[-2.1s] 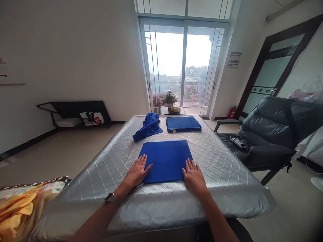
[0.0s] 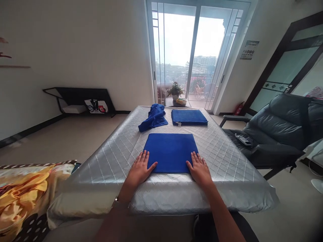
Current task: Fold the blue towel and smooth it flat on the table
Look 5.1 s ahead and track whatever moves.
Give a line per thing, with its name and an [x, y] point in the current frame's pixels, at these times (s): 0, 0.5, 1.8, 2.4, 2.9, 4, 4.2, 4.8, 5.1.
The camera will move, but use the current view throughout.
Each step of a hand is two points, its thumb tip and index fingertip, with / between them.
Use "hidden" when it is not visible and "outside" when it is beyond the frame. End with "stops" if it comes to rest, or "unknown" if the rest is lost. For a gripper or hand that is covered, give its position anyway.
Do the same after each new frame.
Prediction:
left hand: [156, 163]/[148, 153] [156, 164]/[148, 152] [163, 154]/[157, 145] [158, 153]/[152, 145] [157, 154]/[151, 146] [168, 142]/[163, 137] [160, 141]/[153, 136] stops
right hand: [188, 161]/[192, 153] [187, 153]/[190, 146] [188, 154]/[190, 147] [189, 151]/[190, 145] [187, 146]/[190, 140] [188, 145]/[190, 140] [188, 145]/[190, 140] [185, 140]/[188, 135] [185, 139]/[188, 135]

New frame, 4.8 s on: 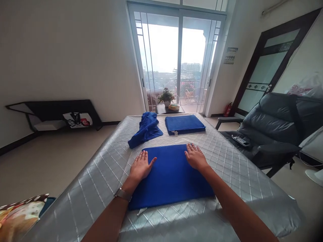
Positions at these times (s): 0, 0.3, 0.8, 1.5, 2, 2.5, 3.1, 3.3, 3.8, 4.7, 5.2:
left hand: [156, 158]/[146, 152] [155, 159]/[145, 153] [169, 161]/[166, 150] [179, 149]/[173, 145] [154, 152]/[147, 148] [154, 152]/[147, 147] [151, 151]/[146, 147] stops

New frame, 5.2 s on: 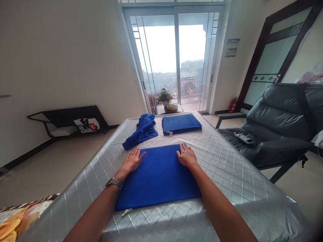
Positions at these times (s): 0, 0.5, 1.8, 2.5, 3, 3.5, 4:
left hand: [144, 154]/[140, 149] [184, 150]/[182, 145] [148, 153]/[142, 149] [148, 153]/[142, 148] [148, 154]/[142, 149] [181, 157]/[179, 150] [153, 162]/[148, 155]
right hand: [177, 151]/[181, 144] [179, 153]/[180, 144] [178, 151]/[181, 144] [179, 156]/[182, 149] [179, 159]/[182, 151] stops

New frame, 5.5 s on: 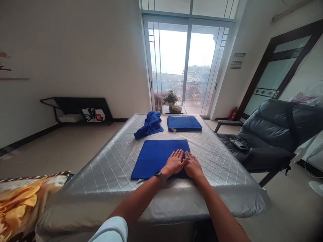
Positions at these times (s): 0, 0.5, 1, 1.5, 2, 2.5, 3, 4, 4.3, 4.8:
left hand: [188, 159]/[184, 152] [151, 165]/[146, 156] [151, 165]/[145, 156] [183, 168]/[180, 159] [163, 169]/[159, 160] [151, 171]/[146, 161] unknown

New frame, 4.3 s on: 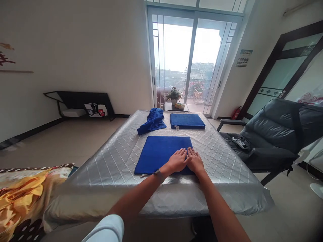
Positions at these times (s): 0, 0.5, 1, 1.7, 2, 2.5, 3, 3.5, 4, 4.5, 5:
left hand: [190, 158]/[186, 151] [163, 151]/[157, 145] [154, 151]/[148, 145] [150, 149]/[146, 144] [172, 150]/[169, 142] [180, 146]/[177, 141] [156, 141]/[150, 137] [156, 141]/[150, 137] [179, 146]/[179, 142] [172, 140]/[169, 137] [158, 139]/[152, 136]
right hand: [186, 156]/[187, 149] [186, 155]/[188, 148] [186, 152]/[188, 147] [184, 146]/[186, 141] [184, 146]/[186, 141] [184, 146]/[186, 141] [184, 146]/[186, 141] [183, 141]/[185, 137] stops

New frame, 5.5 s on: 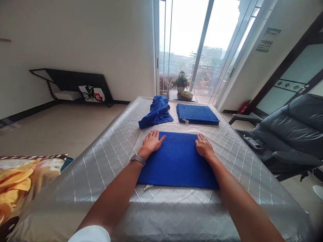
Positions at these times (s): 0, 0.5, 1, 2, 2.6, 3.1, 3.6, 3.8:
left hand: [165, 136]/[157, 131] [165, 137]/[157, 131] [182, 141]/[176, 133] [163, 137]/[155, 132] [163, 138]/[155, 132] [188, 147]/[186, 139] [188, 140]/[182, 134] [171, 138]/[165, 132]
right hand: [197, 140]/[198, 134] [197, 151]/[199, 143] [198, 150]/[200, 143] [198, 151]/[200, 143] [194, 141]/[197, 135] stops

